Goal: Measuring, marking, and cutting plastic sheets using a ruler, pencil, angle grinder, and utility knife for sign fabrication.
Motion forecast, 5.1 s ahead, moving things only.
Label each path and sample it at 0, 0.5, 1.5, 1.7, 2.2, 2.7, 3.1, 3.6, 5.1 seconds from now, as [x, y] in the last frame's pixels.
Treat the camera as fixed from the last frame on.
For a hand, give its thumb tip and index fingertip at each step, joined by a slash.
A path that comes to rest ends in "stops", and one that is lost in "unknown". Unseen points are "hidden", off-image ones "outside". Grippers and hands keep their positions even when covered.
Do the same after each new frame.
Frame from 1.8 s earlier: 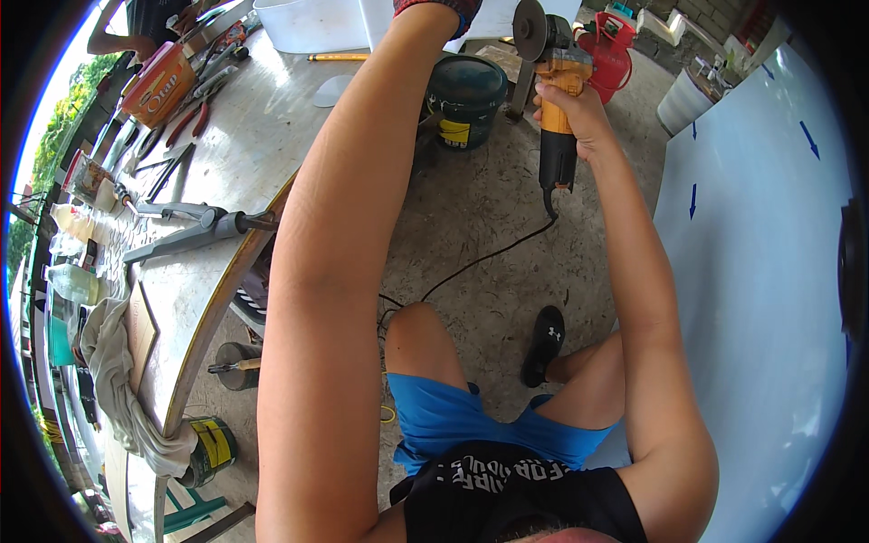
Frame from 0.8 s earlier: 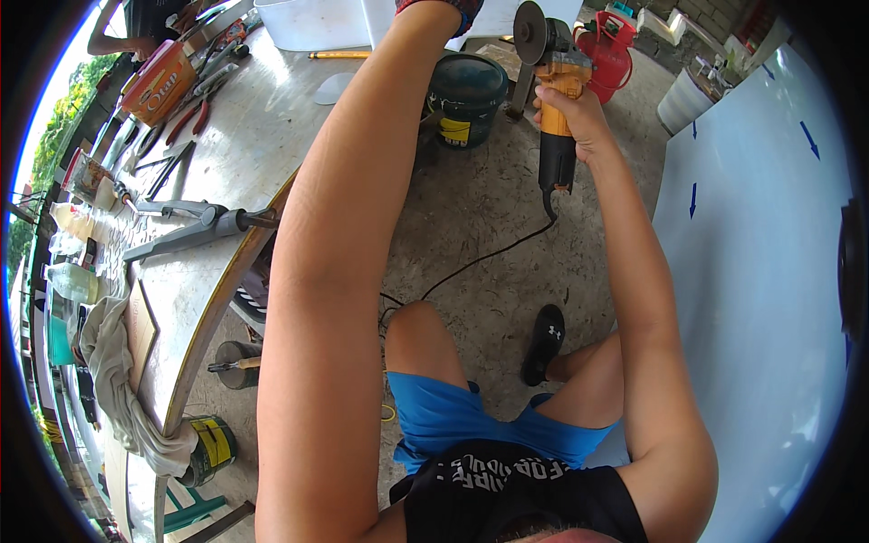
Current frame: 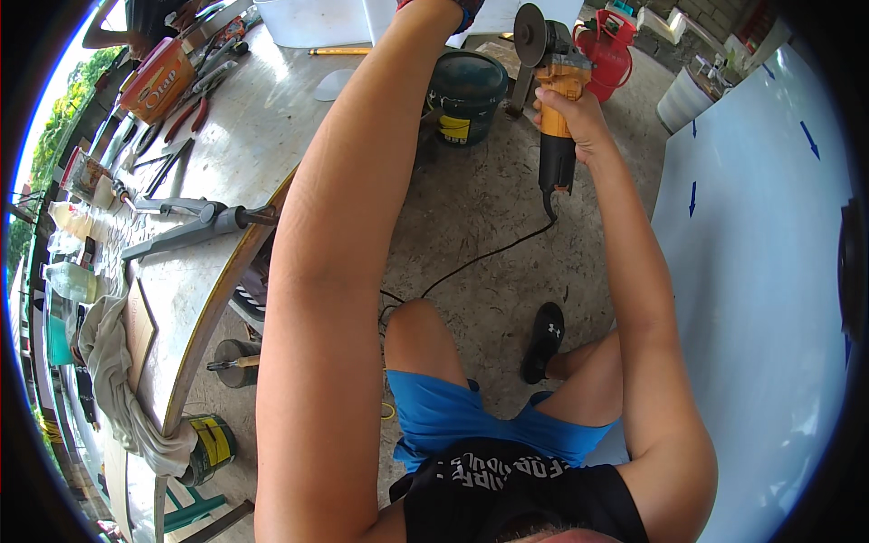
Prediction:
orange and black angle grinder: [558, 96] [557, 101] [554, 131] [561, 162] [609, 187] [605, 162] [589, 71] [580, 57] [575, 61]
right hand: [537, 93]/[540, 89] [537, 95]/[539, 94] [535, 128]/[538, 123] [544, 164]/[547, 160] [596, 179]/[594, 177] [588, 160]/[586, 155] [569, 61]/[564, 60] [555, 47]/[554, 46] [549, 49]/[550, 49]

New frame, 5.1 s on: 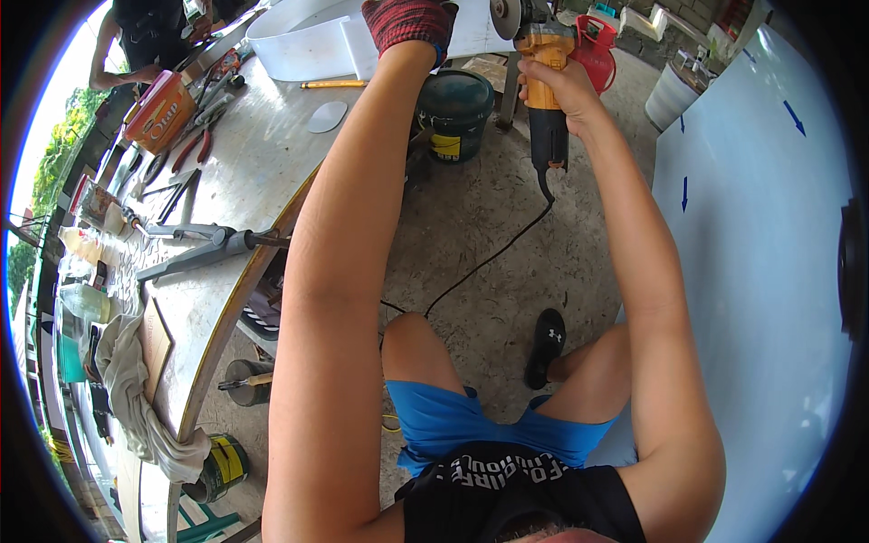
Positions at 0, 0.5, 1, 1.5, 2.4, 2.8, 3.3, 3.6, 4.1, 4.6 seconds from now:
orange and black angle grinder: [546, 73] [544, 80] [541, 85] [540, 91] [537, 106] [534, 114] [543, 138] [557, 92] [547, 69] [548, 66]
right hand: [519, 66]/[522, 64] [518, 73]/[521, 72] [517, 80]/[521, 80] [515, 88]/[519, 87] [513, 101]/[517, 98] [511, 111]/[516, 108] [524, 134]/[527, 130] [538, 87]/[538, 84] [523, 63]/[524, 62] [523, 63]/[524, 61]

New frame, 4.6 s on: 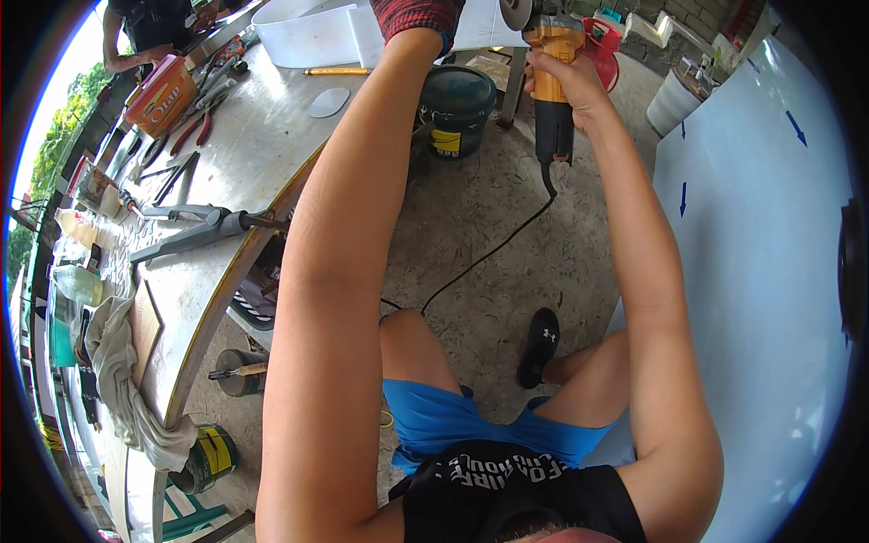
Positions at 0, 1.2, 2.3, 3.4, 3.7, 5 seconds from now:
orange and black angle grinder: [551, 62] [549, 63] [547, 73] [542, 79] [539, 87] [539, 98]
right hand: [527, 58]/[528, 56] [526, 56]/[527, 57] [524, 67]/[524, 67] [521, 73]/[522, 73] [519, 81]/[521, 80] [518, 93]/[521, 90]

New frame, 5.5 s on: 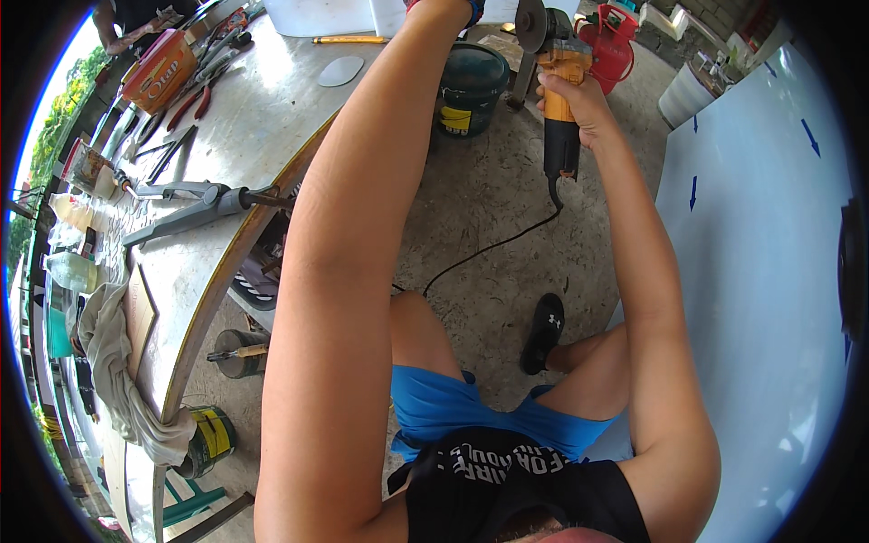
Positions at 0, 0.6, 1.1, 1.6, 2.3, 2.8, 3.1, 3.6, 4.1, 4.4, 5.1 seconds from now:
orange and black angle grinder: [561, 81] [559, 84] [591, 163] [607, 169] [581, 120] [553, 97] [553, 96] [557, 90] [564, 73] stops
left hand: outside outside outside [516, 3]/outside outside outside stops
right hand: [540, 76]/[542, 74] [538, 80]/[541, 79] [573, 158]/[573, 152] [596, 161]/[592, 160] [566, 111]/[562, 109] [532, 89]/[531, 90] [531, 88]/[530, 88] [534, 84]/[534, 83] [540, 64]/[537, 65] unknown

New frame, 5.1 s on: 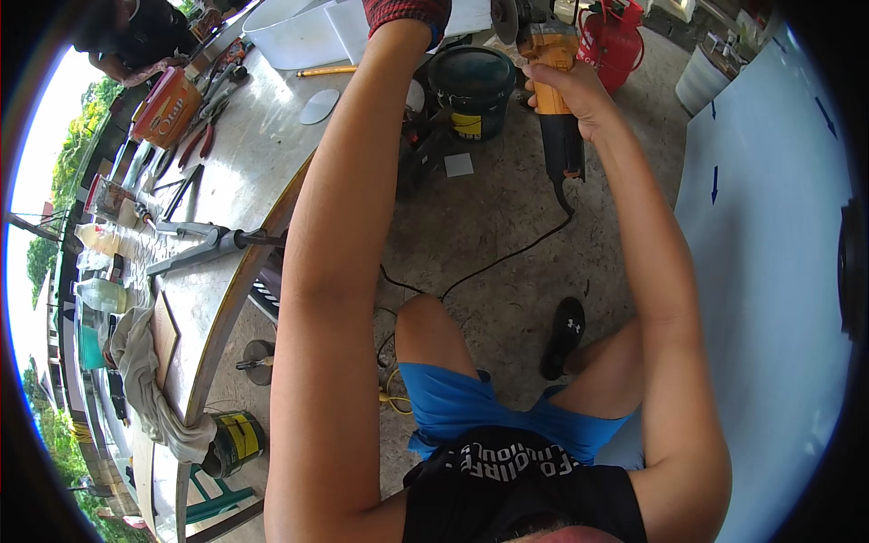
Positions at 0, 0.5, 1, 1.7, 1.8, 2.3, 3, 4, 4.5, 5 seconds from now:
orange and black angle grinder: [553, 75] [551, 85] [550, 110] [549, 96] [549, 94] [549, 84] [553, 68] [555, 70] [552, 77] [549, 103]
right hand: [525, 70]/[527, 69] [523, 80]/[529, 79] [525, 106]/[531, 105] [524, 92]/[529, 90] [523, 92]/[528, 91] [523, 82]/[528, 81] [525, 64]/[529, 64] [525, 67]/[530, 67] [525, 73]/[530, 73] [524, 98]/[529, 98]

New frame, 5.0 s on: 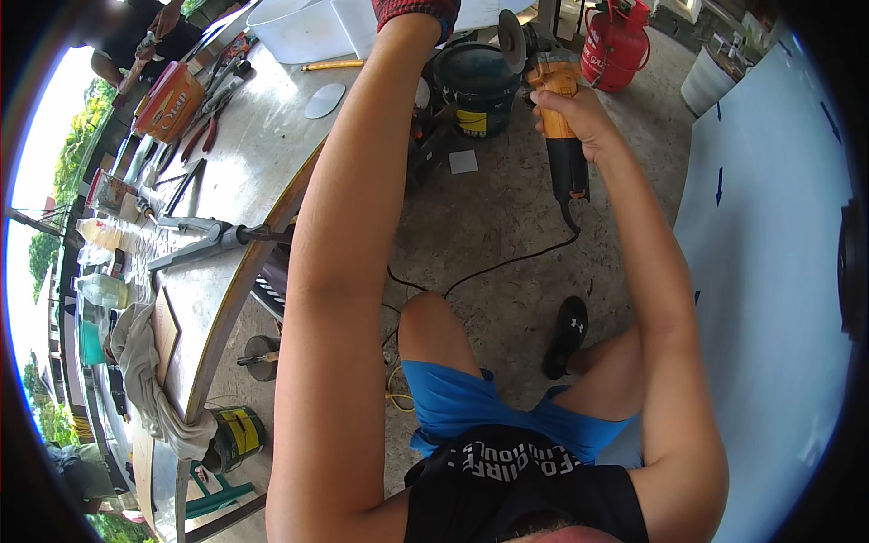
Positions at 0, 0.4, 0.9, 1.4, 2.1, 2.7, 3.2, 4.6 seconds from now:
orange and black angle grinder: [557, 100] [558, 90] [564, 58] [566, 54] [579, 135] [620, 164] [615, 164] [737, 38]
left hand: outside outside outside outside outside [492, 23]/outside [465, 13]/outside [794, 160]/[755, 186]
right hand: [532, 96]/[536, 96] [533, 85]/[537, 85] [536, 52]/[538, 52] [537, 51]/[539, 51] [560, 132]/[560, 128] [608, 160]/[600, 156] [606, 159]/[595, 155] [744, 5]/[709, 17]

